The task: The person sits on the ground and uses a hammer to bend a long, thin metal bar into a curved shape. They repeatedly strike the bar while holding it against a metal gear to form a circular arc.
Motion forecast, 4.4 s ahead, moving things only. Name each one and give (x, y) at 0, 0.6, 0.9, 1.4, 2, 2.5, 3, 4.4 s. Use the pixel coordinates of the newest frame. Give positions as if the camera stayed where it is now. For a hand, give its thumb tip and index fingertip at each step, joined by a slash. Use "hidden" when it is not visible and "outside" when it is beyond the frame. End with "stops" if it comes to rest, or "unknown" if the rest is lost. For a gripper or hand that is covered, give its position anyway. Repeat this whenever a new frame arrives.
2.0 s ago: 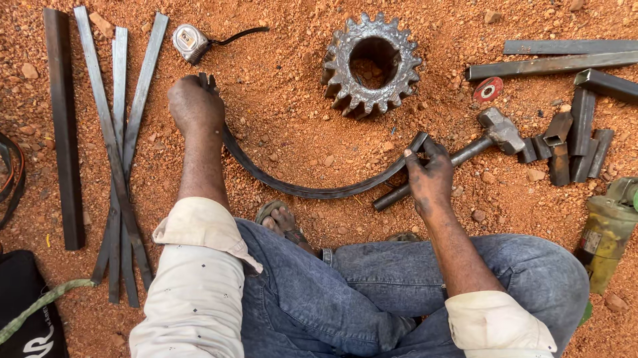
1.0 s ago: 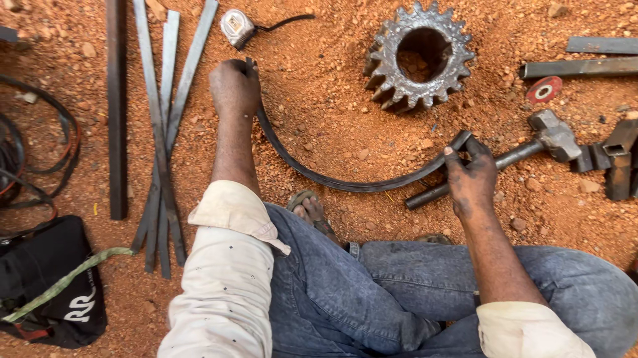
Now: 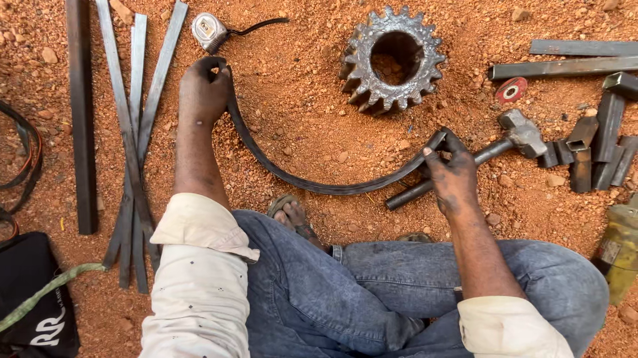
curved flat metal bar: (307, 184) (312, 185) (312, 186) (308, 187) (302, 185) (310, 181) (330, 189) (332, 188)
curved flat metal bar: (307, 187) (313, 188) (312, 189) (308, 190) (302, 188) (310, 184) (330, 191) (332, 191)
left hand: (225, 72)/(222, 61) (225, 70)/(226, 61) (223, 67)/(227, 63) (220, 69)/(226, 64) (217, 68)/(221, 63) (225, 75)/(231, 69) (231, 94)/(239, 98) (237, 101)/(222, 113)
right hand: (426, 152)/(449, 136) (424, 150)/(441, 128) (426, 152)/(443, 128) (426, 151)/(436, 132) (424, 152)/(438, 130) (435, 140)/(440, 131) (450, 128)/(457, 118) (443, 129)/(451, 115)

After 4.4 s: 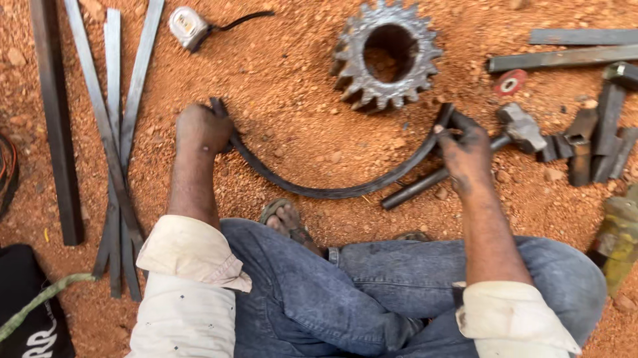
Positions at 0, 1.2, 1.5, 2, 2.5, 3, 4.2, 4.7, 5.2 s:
curved flat metal bar: (327, 192) (341, 195) (343, 193) (323, 184) (334, 190) (341, 182) (330, 189) (325, 192) (324, 193)
curved flat metal bar: (327, 195) (340, 198) (342, 197) (323, 187) (334, 192) (342, 184) (331, 191) (326, 194) (325, 196)
left hand: (225, 110)/(211, 122) (334, 203)/(333, 203) (338, 206)/(338, 206) (343, 196)/(345, 194) (344, 209)/(349, 190) (356, 198)/(357, 182) (372, 203)/(375, 190) (391, 197)/(390, 184) (397, 193)/(397, 183)
right hand: (435, 126)/(442, 112) (454, 129)/(457, 115) (452, 125)/(453, 110) (442, 115)/(441, 104) (435, 118)/(437, 106) (425, 120)/(428, 106) (447, 121)/(451, 109) (441, 122)/(439, 113) (446, 122)/(445, 110)

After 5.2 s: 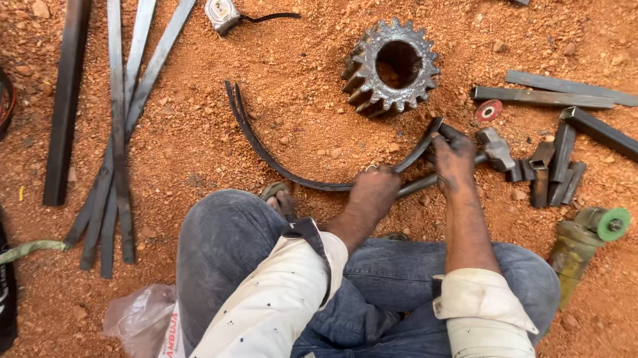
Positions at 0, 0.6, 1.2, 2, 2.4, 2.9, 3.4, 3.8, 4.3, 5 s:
curved flat metal bar: (314, 184) (318, 183) (318, 185) (323, 185) (332, 186) (329, 181) (327, 179) (326, 179) (336, 175) (331, 171)
curved flat metal bar: (314, 187) (316, 184) (316, 186) (321, 186) (327, 188) (324, 184) (323, 182) (322, 182) (329, 179) (322, 176)
left hand: (384, 193)/(384, 184) (386, 194)/(386, 183) (388, 190)/(387, 180) (392, 190)/(390, 181) (391, 191)/(391, 178) (371, 194)/(368, 177) (369, 198)/(369, 178) (413, 258)/(409, 244) (398, 230)/(396, 217) (385, 213)/(382, 194)
right hand: (435, 136)/(434, 126) (437, 137)/(442, 128) (434, 135)/(451, 112) (435, 133)/(444, 114) (432, 132)/(439, 112) (428, 128)/(435, 108) (428, 128)/(437, 108) (428, 128)/(435, 109) (427, 122)/(432, 102) (423, 116)/(431, 96)

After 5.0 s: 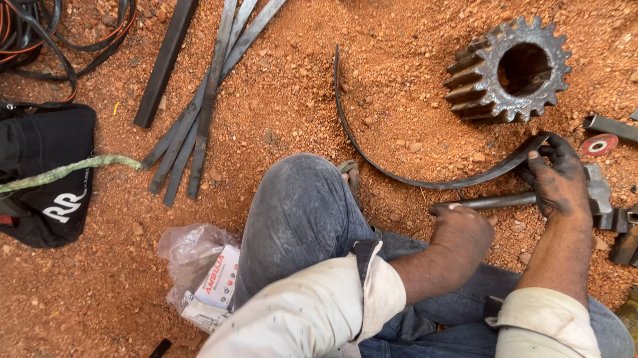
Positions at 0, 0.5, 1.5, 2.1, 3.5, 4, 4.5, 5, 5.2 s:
curved flat metal bar: (404, 180) (407, 177) (484, 77) (488, 68) (557, 255) (558, 210) outside (447, 1) outside
curved flat metal bar: (404, 182) (408, 181) (408, 202) stops
steel-handled hammer: (526, 199) (526, 199) (538, 212) (594, 192) (579, 243) (579, 243) (548, 203) outside (590, 170)
left hand: (459, 240)/(461, 220) (407, 179)/(401, 169) (468, 80)/(469, 75) (469, 60)/(476, 52) (526, 219)/(545, 217) (519, 186)/(511, 176) outside (477, 12)/(466, 22) (473, 19)/(470, 23)
right hand: (529, 155)/(542, 136) (533, 152)/(544, 132) (505, 206)/(531, 209) (546, 216)/(605, 197) outside outside (507, 206)/(553, 214) (582, 212)/outside (546, 208)/(616, 178)

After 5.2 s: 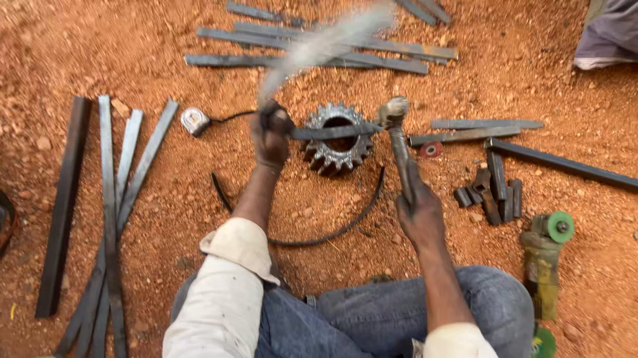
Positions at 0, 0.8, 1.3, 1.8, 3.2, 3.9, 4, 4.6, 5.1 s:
curved flat metal bar: (266, 104) (395, 234) (302, 243) (317, 243) (314, 243) stops
curved flat metal bar: (299, 244) (299, 244) (299, 244) (321, 254) (317, 247) (313, 247) stops
steel-handled hammer: (402, 159) (419, 193) stops
left hand: (276, 114)/(276, 117) (413, 237)/(419, 228) (235, 230)/(237, 229) (247, 229)/(250, 226) (220, 188)/(207, 174) (216, 181)/(215, 180) stops
right hand: (400, 195)/(413, 157) (542, 209)/(531, 206) (363, 205)/(370, 196) (367, 216)/(384, 200) (361, 215)/(378, 197) (365, 209)/(388, 184) (370, 204)/(391, 181) (374, 198)/(384, 180) (379, 195)/(391, 176)

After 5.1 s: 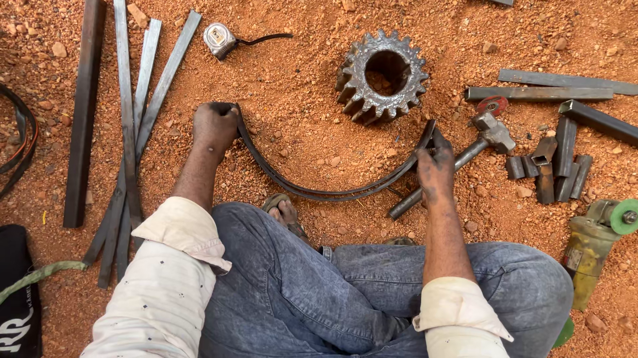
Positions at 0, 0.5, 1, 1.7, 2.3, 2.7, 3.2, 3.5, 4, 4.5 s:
right hand: (418, 150)/(437, 130) (419, 146)/(438, 120) (419, 143)/(432, 125) stops

